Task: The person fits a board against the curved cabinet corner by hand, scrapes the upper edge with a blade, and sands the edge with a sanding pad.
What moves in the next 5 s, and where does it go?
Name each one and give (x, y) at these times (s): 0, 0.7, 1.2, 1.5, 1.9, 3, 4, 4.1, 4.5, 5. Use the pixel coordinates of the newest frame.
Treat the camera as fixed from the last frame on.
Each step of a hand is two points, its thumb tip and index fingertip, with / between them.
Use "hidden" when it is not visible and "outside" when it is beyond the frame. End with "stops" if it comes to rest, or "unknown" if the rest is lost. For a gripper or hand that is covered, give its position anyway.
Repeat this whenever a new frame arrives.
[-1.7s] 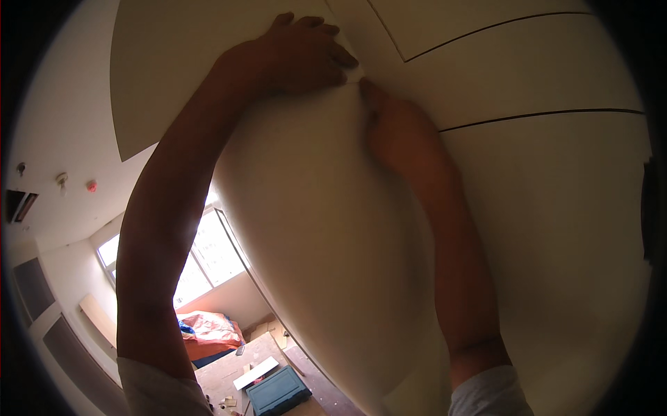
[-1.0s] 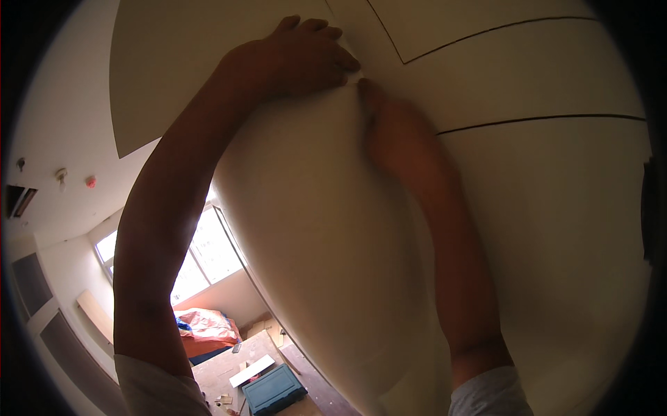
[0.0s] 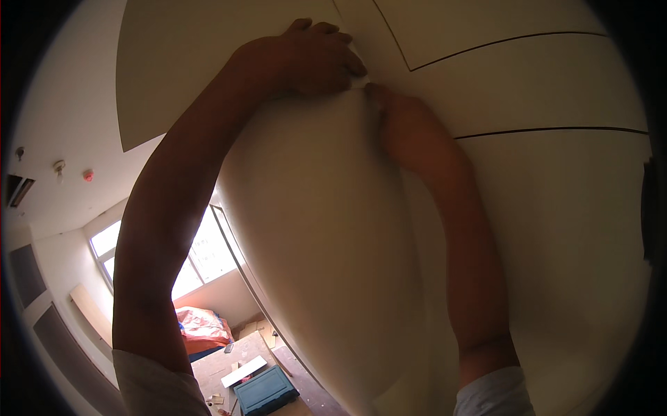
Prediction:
white laminate board: (208, 36) (211, 30) (222, 22) (223, 26) (217, 30) (276, 13) outside (286, 2) (276, 37) (249, 63)
left hand: (344, 79)/(357, 68) (337, 80)/(349, 66) (318, 85)/(330, 66) (322, 87)/(334, 74) (321, 82)/(334, 72) (327, 75)/(332, 64) (339, 68)/(342, 57) (342, 70)/(346, 59) (345, 80)/(347, 70) (330, 85)/(329, 76)
right hand: (393, 113)/(376, 85) (388, 118)/(364, 85) (385, 116)/(366, 85) (381, 133)/(356, 93) (382, 141)/(355, 97) (409, 145)/(370, 92) (396, 117)/(385, 75) (402, 128)/(393, 82) (407, 137)/(394, 89) (395, 128)/(371, 87)

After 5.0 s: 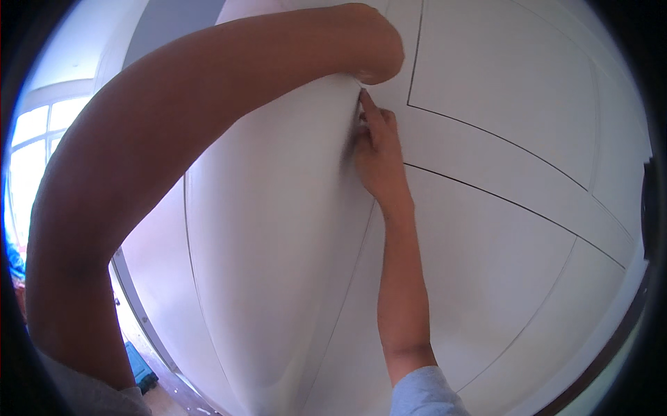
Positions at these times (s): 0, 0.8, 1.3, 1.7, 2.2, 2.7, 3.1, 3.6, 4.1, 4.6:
white laminate board: (302, 4) (321, 1) (376, 2) outside outside outside outside outside outside outside
left hand: (350, 72)/(351, 65) (352, 70)/(350, 68) (334, 45)/(332, 28) (344, 49)/(351, 27) (309, 35)/(328, 10) (323, 17)/(335, 15) (306, 23)/(308, 14) (306, 24)/(324, 12) (319, 48)/(368, 27) (311, 47)/(347, 25)
right hand: (367, 132)/(367, 92) (374, 111)/(373, 81) (366, 110)/(364, 78) (363, 104)/(361, 77) (362, 100)/(361, 76) (359, 103)/(362, 61) (339, 123)/(326, 66) (357, 120)/(332, 57) (341, 115)/(332, 59) (340, 114)/(330, 57)

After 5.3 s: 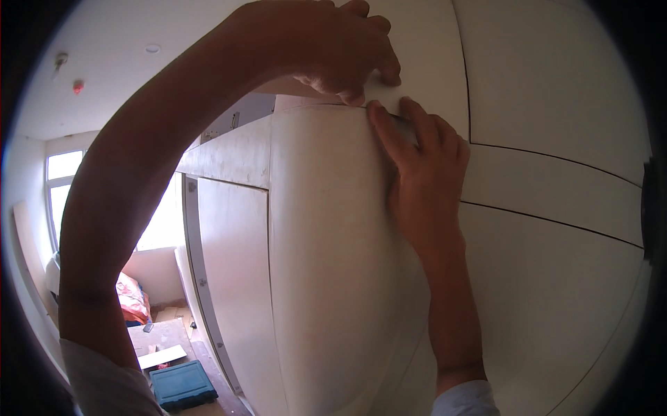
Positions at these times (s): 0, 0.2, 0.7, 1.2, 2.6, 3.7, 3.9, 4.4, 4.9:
white laminate board: (401, 23) (403, 26) (406, 23) (376, 14) (362, 17) (345, 9) (340, 5) stops
left hand: (361, 92)/(390, 75) (362, 90)/(396, 71) (365, 90)/(399, 72) (363, 108)/(387, 60) (347, 96)/(357, 33) (310, 77)/(296, 68) (314, 77)/(303, 73) (313, 77)/(304, 71) (312, 75)/(304, 67)
right hand: (407, 155)/(376, 108) (403, 147)/(376, 99) (443, 94)/(448, 71) (394, 109)/(406, 79) (377, 87)/(408, 66) (370, 91)/(405, 59) (354, 97)/(401, 54) (357, 88)/(407, 53) (349, 87)/(407, 49)

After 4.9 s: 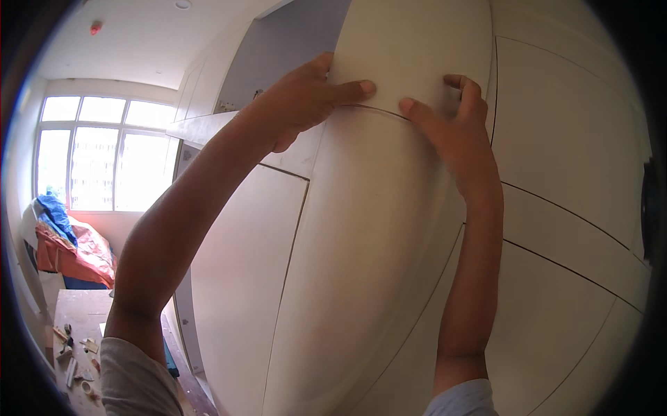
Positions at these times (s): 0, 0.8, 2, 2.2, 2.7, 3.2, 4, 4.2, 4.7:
white laminate board: (415, 29) (412, 29) (400, 33) (394, 40) (398, 40) (393, 40) (354, 82) (176, 96) (56, 321)
left hand: (377, 84)/(358, 69) (353, 69)/(341, 78) (382, 116)/(413, 120) (377, 114)/(412, 119) (376, 115)/(413, 123) (385, 115)/(417, 120) (210, 49)/(201, 27) (62, 204)/(56, 179) unknown
right hand: (406, 106)/(457, 84) (424, 103)/(459, 80) (431, 142)/(441, 105) (426, 135)/(443, 106) (426, 141)/(445, 110) (421, 139)/(441, 111) (523, 198)/(519, 180) (456, 283)/(454, 261) outside

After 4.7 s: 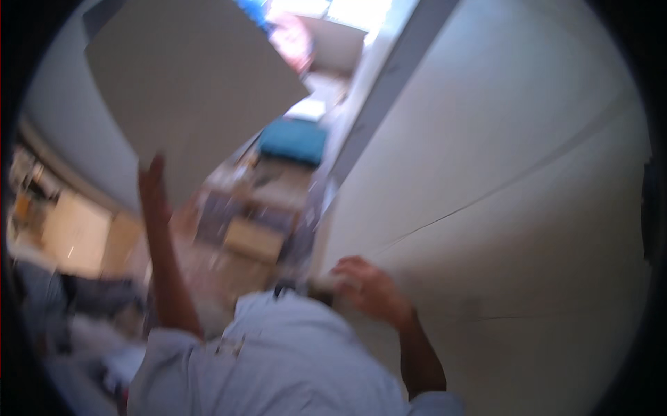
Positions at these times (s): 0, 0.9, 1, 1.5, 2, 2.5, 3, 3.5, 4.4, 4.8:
white laminate board: (188, 88) (281, 150) (283, 147) (371, 135) stops
dark metal scraper blade: (263, 187) (263, 187) (263, 187) (263, 187) (277, 212) (346, 230) hidden hidden hidden hidden
left hand: (159, 153)/(154, 145) (264, 169)/(265, 166) (266, 162)/(266, 162) (255, 189)/(252, 185) (279, 224)/(275, 224) (342, 249)/(348, 231) unknown
right hand: (338, 284)/(336, 271) (326, 341)/(326, 338) (334, 347)/(334, 344) (344, 394)/(347, 392) (339, 354)/(341, 351) (348, 231)/(341, 225) unknown

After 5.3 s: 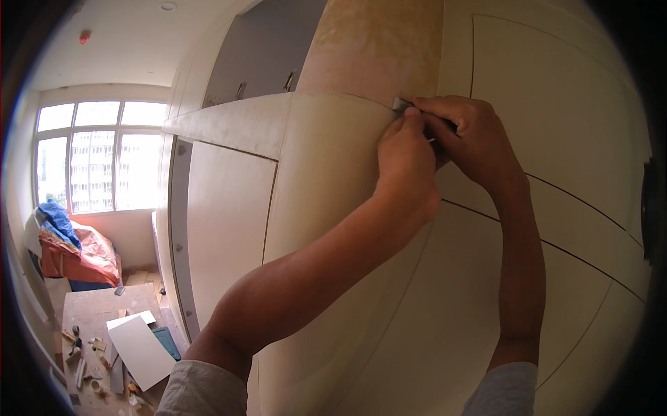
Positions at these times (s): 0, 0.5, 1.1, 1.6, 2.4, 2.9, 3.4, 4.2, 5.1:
dark metal scraper blade: (436, 121) (442, 132) (465, 148) (431, 122) (435, 125) (456, 140) (329, 351) outside outside
left hand: (411, 109)/(430, 110) (420, 118)/(434, 119) (390, 137)/(384, 95) (419, 121)/(436, 132) (412, 112)/(429, 113) (427, 124)/(439, 127) (358, 241)/(357, 208) outside outside
right hand: (428, 113)/(418, 102) (436, 119)/(428, 110) (455, 145)/(453, 131) (427, 116)/(418, 98) (428, 117)/(420, 107) (441, 127)/(435, 114) (468, 241)/(450, 251) outside outside

